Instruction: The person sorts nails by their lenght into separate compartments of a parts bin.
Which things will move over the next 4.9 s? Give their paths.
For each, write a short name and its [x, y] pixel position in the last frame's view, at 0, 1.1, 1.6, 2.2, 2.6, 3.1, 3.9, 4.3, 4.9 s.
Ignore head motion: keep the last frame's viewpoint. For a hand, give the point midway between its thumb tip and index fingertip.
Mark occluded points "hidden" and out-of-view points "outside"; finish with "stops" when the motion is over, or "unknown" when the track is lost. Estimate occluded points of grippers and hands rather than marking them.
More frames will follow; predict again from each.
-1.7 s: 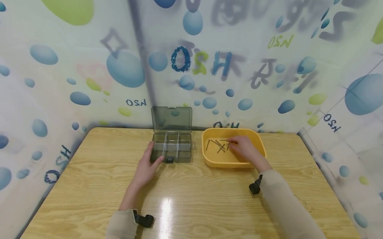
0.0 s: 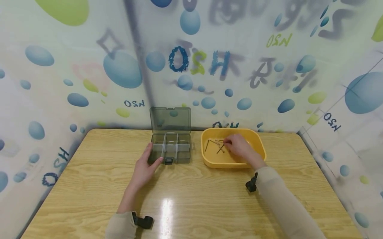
long dark nail: [219, 141] [208, 140] [195, 145] [188, 147] [185, 149] hidden hidden hidden hidden
right hand: [221, 144] [208, 144] [195, 147] [187, 148] [185, 148] [187, 148] [208, 139] [215, 139] [221, 139]

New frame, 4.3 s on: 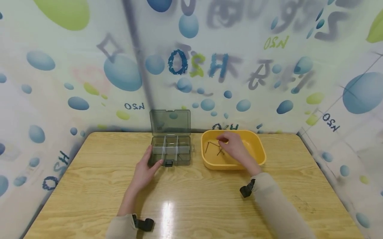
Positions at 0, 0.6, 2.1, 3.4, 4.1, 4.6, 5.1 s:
long dark nail: [214, 144] [214, 144] [213, 144] [212, 142] [202, 141] [192, 145] [186, 146]
right hand: [215, 140] [220, 141] [213, 147] [213, 145] [203, 145] [194, 147] [187, 148]

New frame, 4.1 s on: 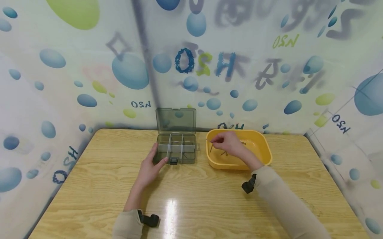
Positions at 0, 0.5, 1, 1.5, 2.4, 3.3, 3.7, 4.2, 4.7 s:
long dark nail: [208, 140] [198, 144] [191, 144] [187, 146] hidden hidden hidden hidden hidden
right hand: [209, 144] [199, 146] [192, 147] [188, 148] [196, 143] [223, 140] [226, 142] [225, 147] [224, 149]

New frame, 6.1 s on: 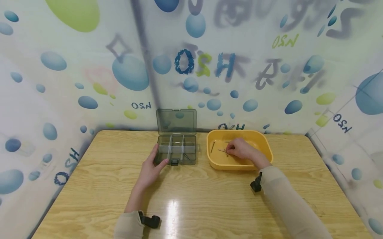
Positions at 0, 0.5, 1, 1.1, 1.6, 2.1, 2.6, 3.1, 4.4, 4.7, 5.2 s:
long dark nail: [223, 151] [224, 147] [219, 142] [216, 142] [207, 143] [199, 143] [191, 142] [188, 146] [189, 157] stops
short dark nail: [227, 154] [215, 156] stops
right hand: [223, 153] [224, 150] [218, 144] [216, 145] [209, 146] [200, 145] [191, 146] [189, 148] [190, 149] [198, 147] [219, 143]

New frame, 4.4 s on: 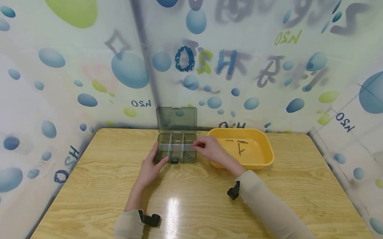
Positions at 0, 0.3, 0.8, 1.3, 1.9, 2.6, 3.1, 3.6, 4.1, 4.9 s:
long dark nail: [239, 148] [239, 148] [239, 148] [239, 148] [239, 148] [239, 148] [239, 151] [234, 150] [231, 147] [227, 142]
short dark nail: [242, 151] [242, 151] [242, 151] [242, 151] [242, 151] [242, 151] [241, 152] [237, 152] [237, 151] [240, 158]
right hand: [190, 148] [199, 146] [219, 141] [231, 141] [237, 143] [236, 145] [236, 148] [234, 150] [232, 148] [228, 145]

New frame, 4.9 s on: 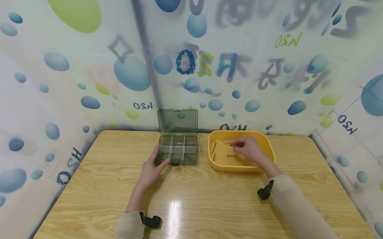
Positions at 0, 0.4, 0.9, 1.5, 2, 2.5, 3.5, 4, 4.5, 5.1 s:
long dark nail: [227, 143] [221, 144] [212, 143] [205, 144] [198, 147] [194, 146] [191, 150] hidden hidden hidden
right hand: [229, 147] [223, 147] [214, 146] [205, 148] [199, 148] [195, 149] [191, 151] [189, 151] [197, 146] [216, 141]

